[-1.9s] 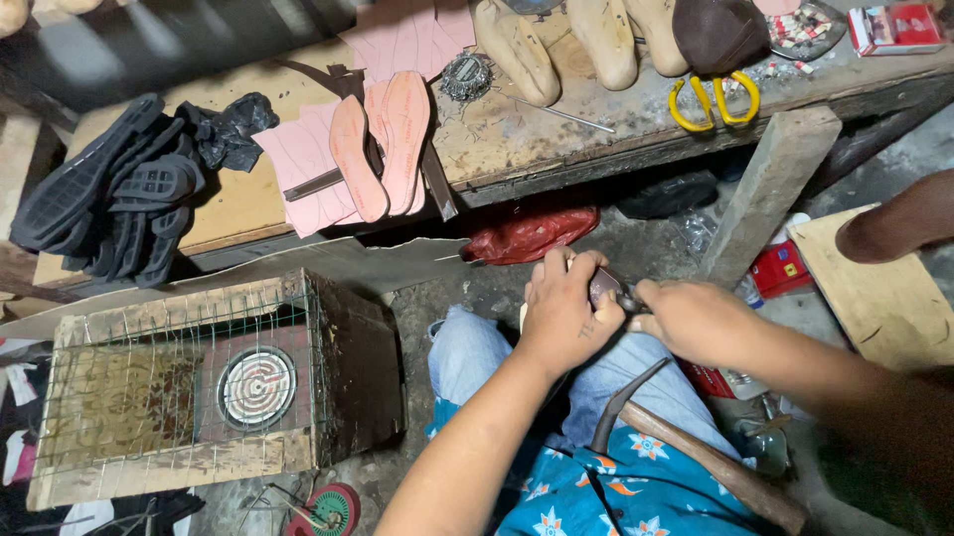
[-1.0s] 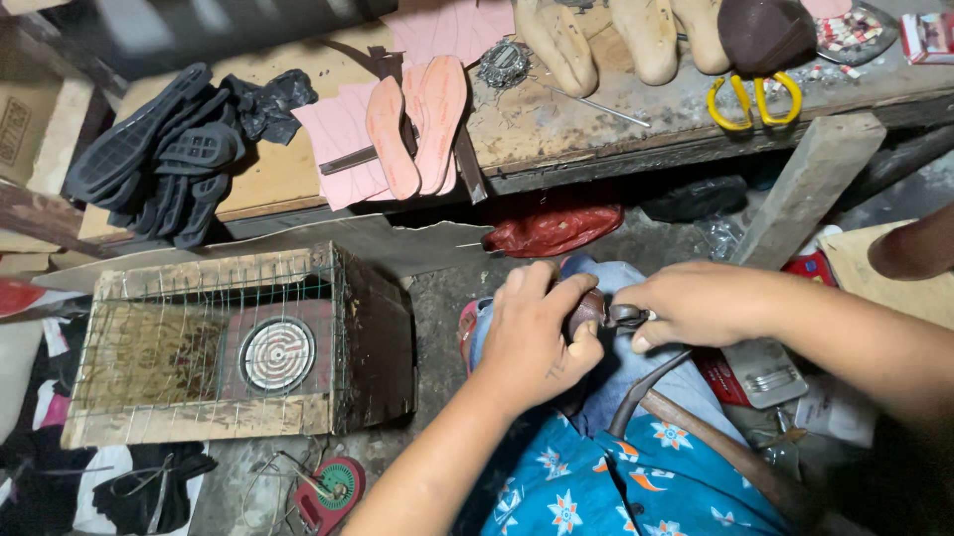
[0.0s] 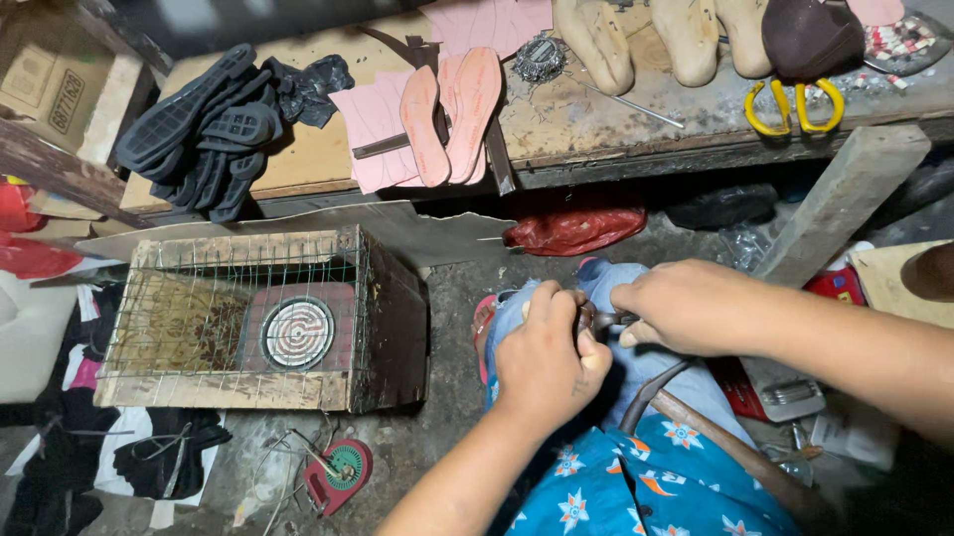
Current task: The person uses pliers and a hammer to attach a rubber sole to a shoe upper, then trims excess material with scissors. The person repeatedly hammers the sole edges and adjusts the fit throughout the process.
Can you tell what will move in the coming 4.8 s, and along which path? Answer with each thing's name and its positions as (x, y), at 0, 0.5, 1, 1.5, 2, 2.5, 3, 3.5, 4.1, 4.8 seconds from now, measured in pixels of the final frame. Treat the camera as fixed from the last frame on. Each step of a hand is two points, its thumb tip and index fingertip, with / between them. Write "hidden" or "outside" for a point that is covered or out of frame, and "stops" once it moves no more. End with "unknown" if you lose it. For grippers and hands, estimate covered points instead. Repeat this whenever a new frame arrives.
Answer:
brown shoe on a last: (584, 325) (591, 318) (597, 305) (558, 324) (564, 330) (564, 327) (565, 328) (563, 327) (562, 328) (584, 299)
gray-handled pliers: (614, 323) (668, 229) (666, 114) (677, 120) stops
wooden-handled hammer: (710, 433) (710, 433) (710, 433) (697, 419) (739, 337) (710, 339) (770, 329) (689, 328) (724, 326) (791, 304)
left hand: (588, 339)/(581, 302) (614, 339)/(596, 292) (619, 296)/(612, 220) (624, 330)/(611, 267) (623, 359)/(634, 302) (628, 353)/(615, 300) (628, 353)/(607, 302) (629, 354)/(606, 282) (624, 356)/(591, 296) (627, 322)/(601, 254)
right hand: (631, 348)/(629, 314) (652, 263)/(661, 222) (656, 137)/(672, 92) (700, 462)/(711, 440) (726, 332)/(712, 322) (690, 350)/(702, 318) (727, 348)/(722, 321) (666, 342)/(657, 298) (722, 368)/(714, 321) (746, 322)/(739, 292)

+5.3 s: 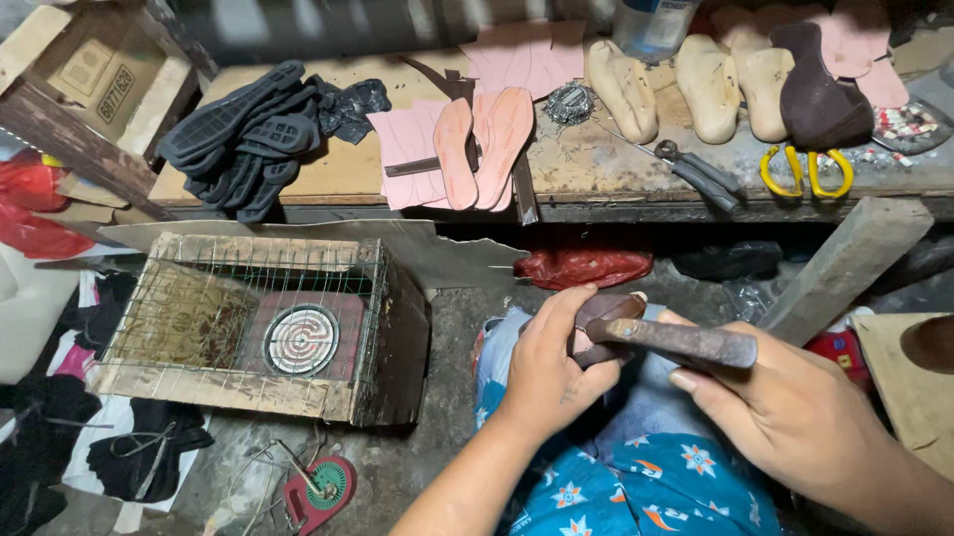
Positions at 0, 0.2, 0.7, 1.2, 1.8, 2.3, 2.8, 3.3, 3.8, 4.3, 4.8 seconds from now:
brown shoe on a last: (596, 328) (586, 334) (567, 336) (522, 370) (522, 341) (526, 347) (492, 354) (498, 360) (525, 349) (573, 337) (581, 342)
wooden-handled hammer: (693, 350) (731, 355) (698, 325) (609, 351) (582, 323) (610, 348) (615, 338) (589, 355) (605, 290) (698, 347) (700, 347)
left hand: (617, 359)/(592, 287) (613, 362)/(582, 294) (596, 368)/(557, 294) (465, 277)/(505, 290) (428, 304)/(450, 298) (432, 306)/(457, 313) (377, 355)/(409, 353) (424, 371)/(437, 363) (446, 356)/(464, 350) (573, 351)/(557, 328) (587, 356)/(567, 336)
right hand: (693, 397)/(675, 335) (699, 378)/(695, 328) (693, 364)/(695, 332) (607, 356)/(599, 308) (573, 358)/(559, 319) (559, 361)/(552, 340) (615, 368)/(609, 334) (595, 381)/(595, 347) (610, 323)/(609, 280) (709, 382)/(719, 339) (692, 380)/(696, 340)

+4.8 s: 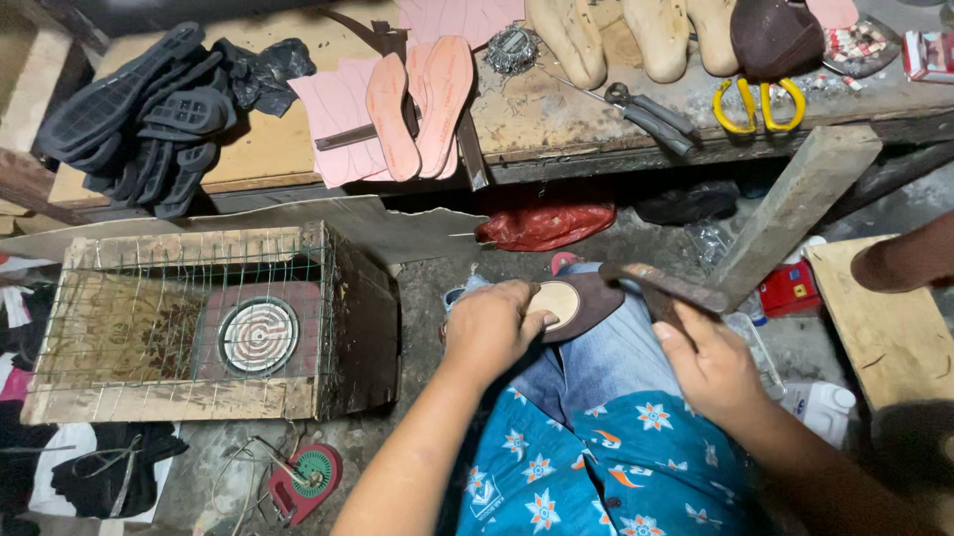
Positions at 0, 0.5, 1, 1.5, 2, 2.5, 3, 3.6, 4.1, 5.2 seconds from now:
brown shoe on a last: (546, 307) (550, 310) (540, 301) (541, 298) (539, 297) (542, 304) (546, 304) (555, 327) (552, 321) (494, 337)
wooden-handled hammer: (663, 298) (651, 276) (657, 310) (642, 323) (651, 300) (663, 284) (670, 298) (695, 278) (643, 318) (561, 320)
left hand: (553, 320)/(531, 302) (556, 324)/(537, 300) (550, 300)/(522, 291) (545, 289)/(524, 276) (550, 294)/(523, 284) (553, 305)/(524, 295) (558, 310)/(526, 301) (549, 379)/(537, 295) (546, 367)/(540, 290) (479, 328)/(506, 326)
right hand: (658, 331)/(659, 290) (646, 312)/(650, 269) (653, 345)/(657, 308) (634, 348)/(629, 317) (651, 329)/(650, 299) (670, 312)/(672, 283) (675, 321)/(676, 291) (686, 314)/(686, 275) (644, 343)/(639, 310) (574, 344)/(573, 310)

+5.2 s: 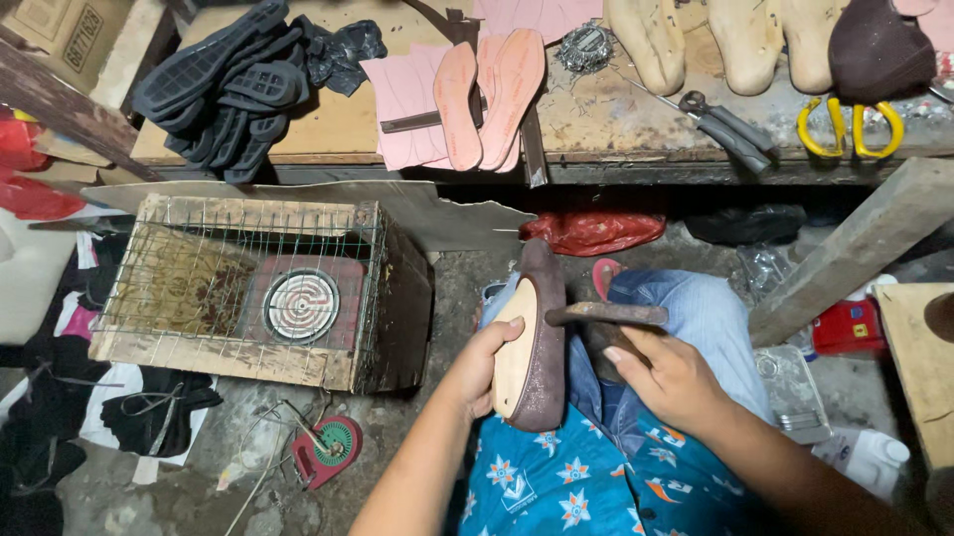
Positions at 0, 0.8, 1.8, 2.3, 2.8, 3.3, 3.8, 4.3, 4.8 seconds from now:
brown shoe on a last: (531, 337) (513, 329) (464, 338) (483, 289) (511, 283) (538, 284) (548, 296) (542, 278) (545, 277)
gray-handled pliers: (727, 130) (727, 130) (727, 130) (720, 103) (603, 331) (585, 366) (596, 383) (580, 356) (588, 364)
wooden-handled hammer: (608, 329) (629, 281) (614, 128) (629, 144) stops
left hand: (516, 325)/(544, 327) (502, 379)/(494, 300) (420, 335)/(428, 290) (452, 256)/(468, 214) (471, 224)/(519, 219) (517, 255)/(554, 244) (540, 285)/(567, 270) (526, 254)/(556, 251) (530, 250)/(561, 249)
right hand: (613, 354)/(616, 320) (623, 286)/(616, 252) (620, 147)/(626, 123) (718, 114)/(735, 96) (591, 317)/(568, 305) (570, 354)/(544, 362) (577, 358)/(542, 366) (553, 336)/(545, 350) (562, 338)/(547, 356)

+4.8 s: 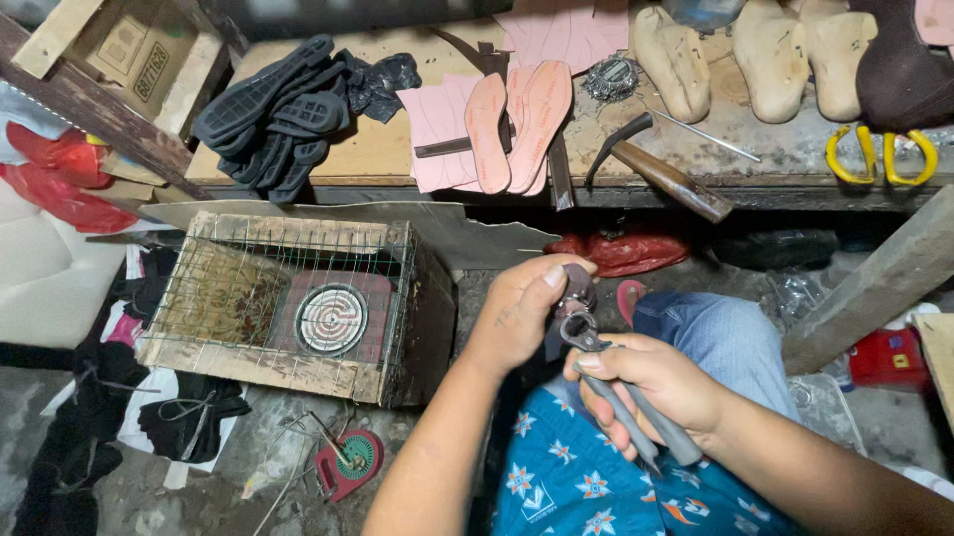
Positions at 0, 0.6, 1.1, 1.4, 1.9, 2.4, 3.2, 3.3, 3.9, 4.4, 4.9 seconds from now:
brown shoe on a last: (571, 298) (571, 298) (527, 300) (519, 293) (511, 295) (579, 325) (553, 396) (548, 392) (545, 384) (546, 373) (546, 392)
gray-handled pliers: (614, 384) (606, 368) (659, 231) (666, 128) stops
brown leather strip: (560, 170) (560, 170) (560, 170) (560, 170) (560, 170) (560, 170) (560, 170) (560, 170) (559, 155) (633, 115) (516, 313)
left hand: (557, 271)/(587, 270) (557, 274)/(586, 270) (514, 265)/(526, 242) (526, 286)/(503, 240) (487, 255)/(491, 240) (502, 276)/(513, 254) (565, 377)/(519, 326) (555, 375)/(515, 325) (546, 365)/(517, 327) (559, 353)/(510, 306) (529, 300)/(544, 276)
right hand: (587, 358)/(571, 375) (577, 358)/(578, 370) (626, 217)/(639, 232) (648, 144)/(677, 109) (630, 171)/(644, 151) (607, 334)/(581, 309) (584, 424)/(577, 364) (589, 405)/(576, 362) (563, 173)/(560, 186) (682, 174)/(676, 158) (612, 343)/(607, 288)

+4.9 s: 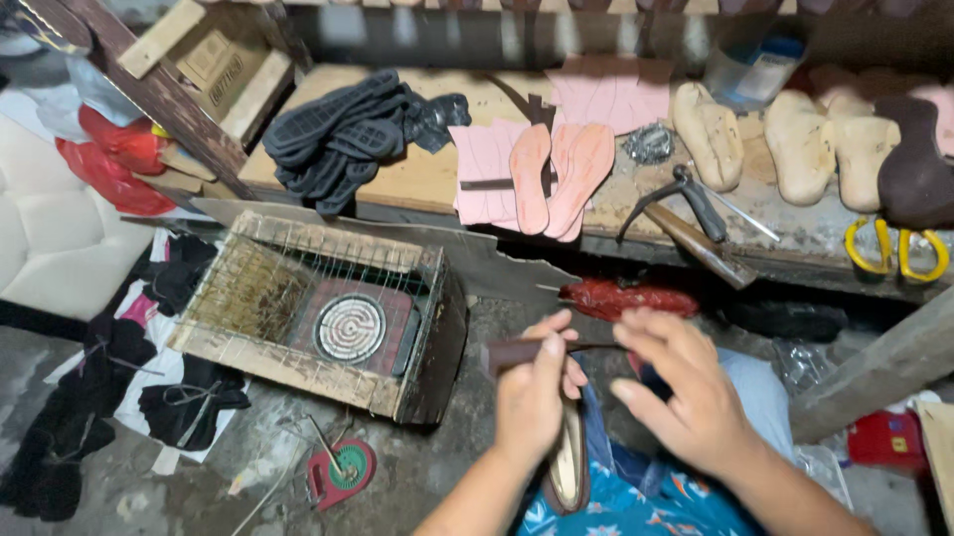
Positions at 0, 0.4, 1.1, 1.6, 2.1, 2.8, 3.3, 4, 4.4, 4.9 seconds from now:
yellow-handled scissors: (896, 247) (896, 247) (896, 247) (884, 245) (906, 247) (666, 401) (660, 419) (654, 415) (665, 389) (643, 409)
brown leather strip: (549, 351) (550, 370) (557, 395) (566, 387) (547, 383) (602, 407) (605, 421) (578, 368) (531, 322) (493, 348)
dark brown leather shoe upper piece: (917, 171) (917, 171) (917, 171) (917, 171) (940, 157) (901, 180) stops
left hand: (554, 339)/(569, 318) (522, 350)/(526, 342) (484, 371)/(506, 371) (501, 383)/(524, 375) (490, 379)/(510, 371) (596, 360)/(605, 379) (604, 373)/(610, 385) (518, 327)/(531, 337) (566, 340)/(570, 347) (560, 340)/(559, 345)
right hand: (630, 391)/(632, 338) (617, 410)/(612, 405) (681, 397)/(676, 383) (857, 250)/(907, 257) (885, 240)/(880, 259) (651, 453)/(645, 404) (648, 454)/(633, 418) (631, 443)/(636, 410) (637, 419)/(641, 378) (619, 426)/(613, 394)

